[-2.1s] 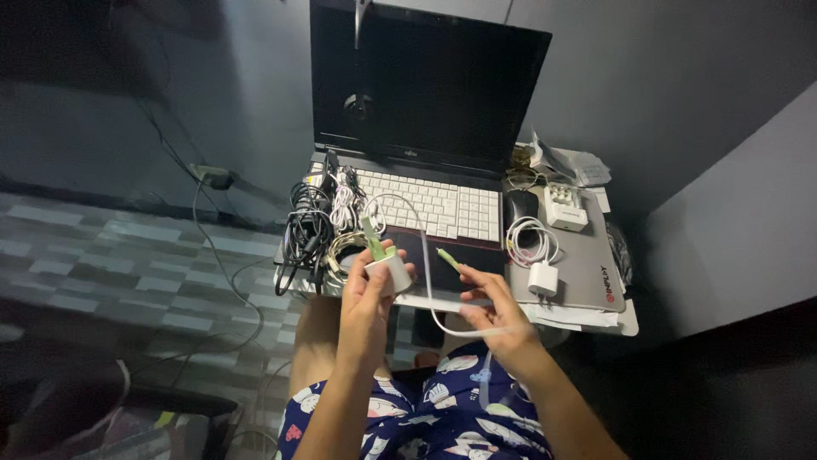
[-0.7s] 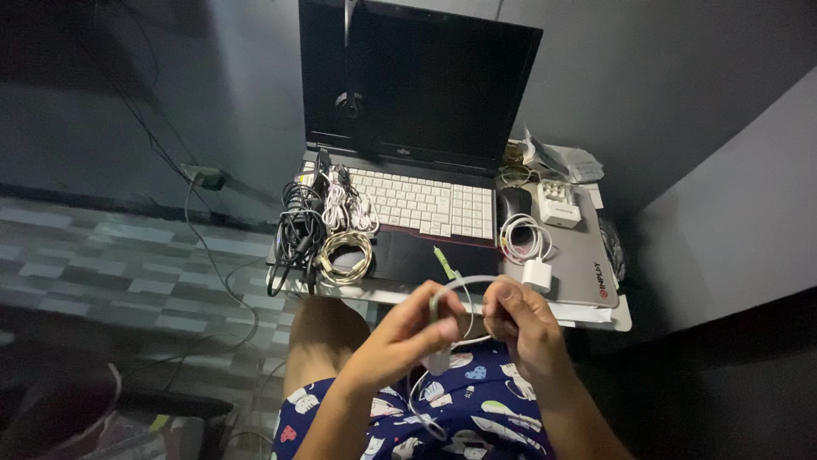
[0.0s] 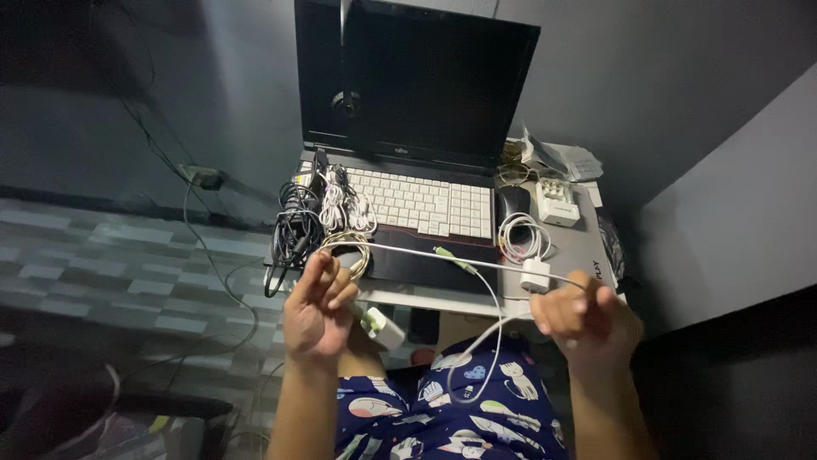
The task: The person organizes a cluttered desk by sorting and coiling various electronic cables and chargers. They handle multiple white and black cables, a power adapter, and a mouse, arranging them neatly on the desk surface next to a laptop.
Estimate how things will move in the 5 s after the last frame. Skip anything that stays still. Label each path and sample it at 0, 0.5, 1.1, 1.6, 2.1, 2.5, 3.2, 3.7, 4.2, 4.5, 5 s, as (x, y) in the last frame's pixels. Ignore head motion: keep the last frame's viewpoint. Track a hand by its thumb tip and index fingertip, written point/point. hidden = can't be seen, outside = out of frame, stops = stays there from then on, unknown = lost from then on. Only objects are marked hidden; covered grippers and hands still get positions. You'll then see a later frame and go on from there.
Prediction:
white charger with green-tipped cable: (428, 300) (438, 336) (442, 342) (446, 342) (442, 355) (446, 342) (443, 329) (445, 330) (418, 312) (361, 286) (418, 345)
left hand: (310, 259)/(324, 258) (430, 309)/(430, 315) (435, 300)/(444, 282) (439, 303)/(447, 324) (431, 291)/(440, 317) (437, 299)/(443, 327) (414, 284)/(431, 304) (425, 291)/(437, 312) (375, 269)/(387, 290) (285, 255)/(305, 270) (395, 294)/(398, 323)
right hand: (611, 290)/(584, 314) (453, 356)/(449, 351) (473, 295)/(454, 299) (467, 304)/(456, 315) (467, 300)/(453, 291) (495, 287)/(475, 286) (479, 296)/(457, 308) (488, 289)/(470, 305) (478, 307)/(470, 316) (519, 305)/(499, 321) (440, 348)/(437, 347)

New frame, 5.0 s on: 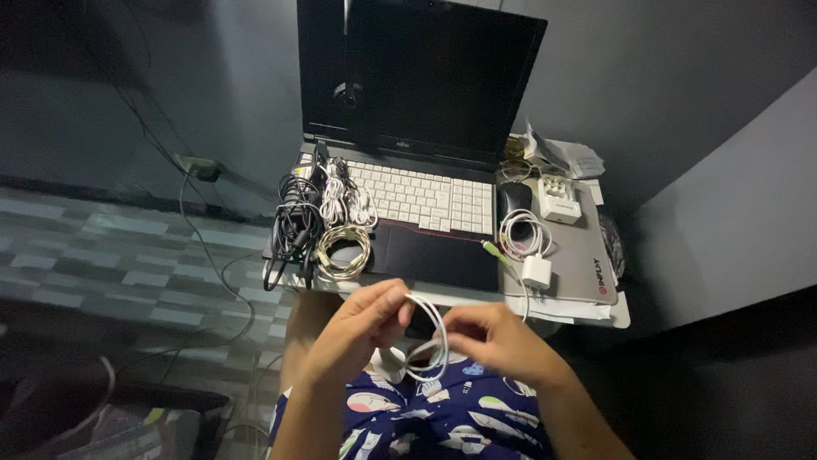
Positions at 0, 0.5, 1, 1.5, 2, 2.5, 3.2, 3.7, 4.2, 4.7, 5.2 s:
white charger with green-tipped cable: (419, 342) (423, 340) (358, 293) (425, 332) (446, 354) (442, 342) (448, 343) (433, 304) (431, 301) (417, 309) (420, 310)
left hand: (396, 291)/(399, 320) (404, 291)/(408, 317) (302, 251)/(315, 271) (401, 280)/(407, 307) (435, 306)/(440, 332) (426, 296)/(433, 323) (436, 304)/(453, 309) (400, 275)/(417, 293) (394, 272)/(411, 287) (390, 271)/(407, 288) (396, 272)/(413, 292)
right hand: (440, 346)/(437, 344) (461, 310)/(459, 304) (527, 325)/(519, 328) (458, 367)/(456, 360) (450, 321)/(449, 312) (488, 299)/(465, 284) (468, 301)/(468, 299) (444, 327)/(460, 282) (450, 316)/(444, 308) (438, 329)/(416, 334) (440, 320)/(424, 328)

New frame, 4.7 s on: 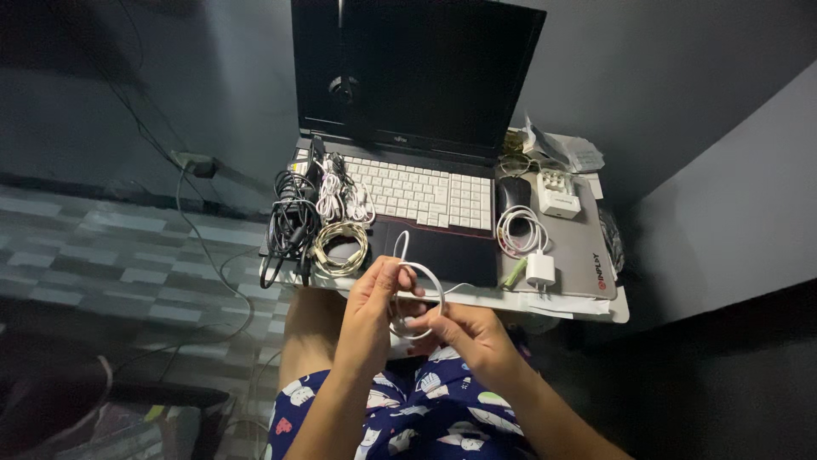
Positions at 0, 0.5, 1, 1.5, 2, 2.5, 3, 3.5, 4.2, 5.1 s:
white charger with green-tipped cable: (415, 304) (418, 305) (433, 323) (442, 336) (438, 337) (439, 322) (445, 315) (365, 274) (423, 310) (405, 301)
left hand: (387, 266)/(404, 283) (394, 266)/(411, 287) (427, 290)/(435, 311) (441, 303)/(443, 329) (432, 293)/(440, 317) (434, 293)/(441, 287) (425, 287)/(435, 310) (308, 253)/(328, 267) (397, 276)/(402, 303) (357, 263)/(368, 283)
right hand: (436, 324)/(414, 328) (439, 315)/(422, 323) (462, 301)/(444, 283) (469, 309)/(443, 281) (454, 315)/(443, 301) (461, 302)/(454, 296) (472, 293)/(464, 286) (480, 288)/(466, 295) (440, 312)/(431, 280) (445, 318)/(446, 317)

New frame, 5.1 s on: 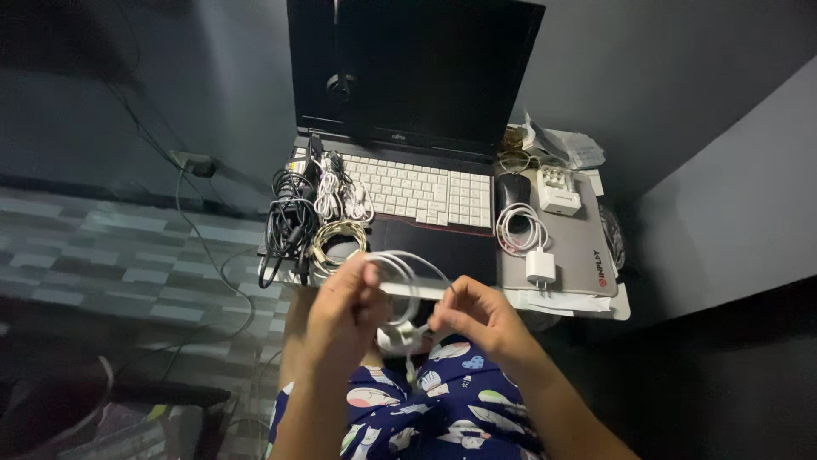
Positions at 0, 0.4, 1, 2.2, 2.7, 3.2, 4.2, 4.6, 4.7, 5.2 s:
white charger with green-tipped cable: (403, 300) (361, 275) (433, 336) (440, 325) (441, 333) (440, 325) (406, 296) (411, 300) stops
left hand: (355, 263)/(366, 283) (301, 250)/(320, 262) (405, 289)/(411, 313) (417, 286)/(428, 305) (425, 292)/(436, 302) (427, 290)/(441, 295) (374, 263)/(383, 282) (382, 266)/(392, 288) stops
right hand: (444, 317)/(445, 316) (502, 285)/(484, 299) (441, 335)/(437, 324) (472, 301)/(466, 298) (464, 311)/(457, 300) (455, 308)/(453, 297) (444, 314)/(435, 297) (450, 307)/(445, 288) (460, 298)/(456, 278) (480, 302)/(477, 278)

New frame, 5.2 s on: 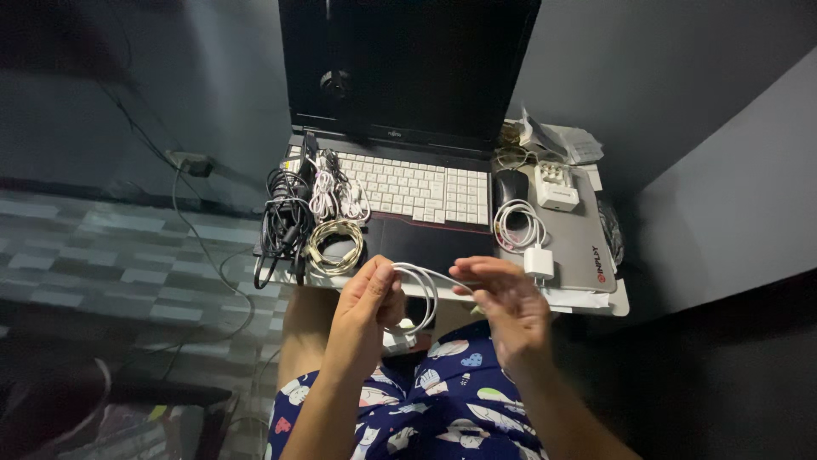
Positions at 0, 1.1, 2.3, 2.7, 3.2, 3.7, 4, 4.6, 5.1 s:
white charger with green-tipped cable: (410, 302) (410, 302) (411, 302) (425, 309) (427, 306) (440, 305) (444, 302) (461, 294) (462, 291)
left hand: (384, 267)/(392, 291) (383, 266)/(393, 287) (384, 266)/(392, 287) (406, 275)/(413, 294) (411, 274)/(420, 292) (421, 275)/(433, 293) (428, 286)/(438, 288) (429, 315)/(438, 283) (438, 310)/(442, 299)
right hand: (479, 299)/(475, 275) (454, 303)/(445, 290) (447, 308)/(440, 296) (446, 308)/(420, 300) (438, 311)/(430, 313) (464, 295)/(454, 315) (474, 291)/(463, 313) (497, 279)/(481, 304) (499, 275)/(481, 290)

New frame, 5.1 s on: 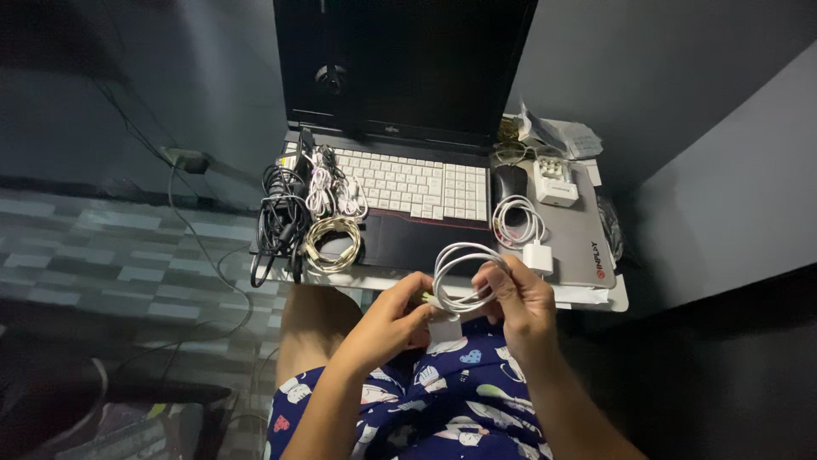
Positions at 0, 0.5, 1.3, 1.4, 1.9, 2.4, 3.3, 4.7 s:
white charger with green-tipped cable: (460, 287) (463, 283) (456, 251) (458, 246) (466, 217) (437, 244) (433, 205) (395, 151)
left hand: (436, 308)/(439, 296) (436, 306)/(438, 290) (406, 270)/(422, 268) (408, 268)/(420, 266) (413, 267)/(427, 240) (435, 259)/(448, 249) (408, 248)/(398, 211) (314, 246)/(293, 215)
right hand: (496, 271)/(478, 286) (497, 267)/(476, 273) (496, 229)/(476, 229) (502, 214)/(480, 219) (511, 189)/(501, 187) (465, 266)/(456, 239) (442, 233)/(433, 206) (407, 161)/(404, 147)

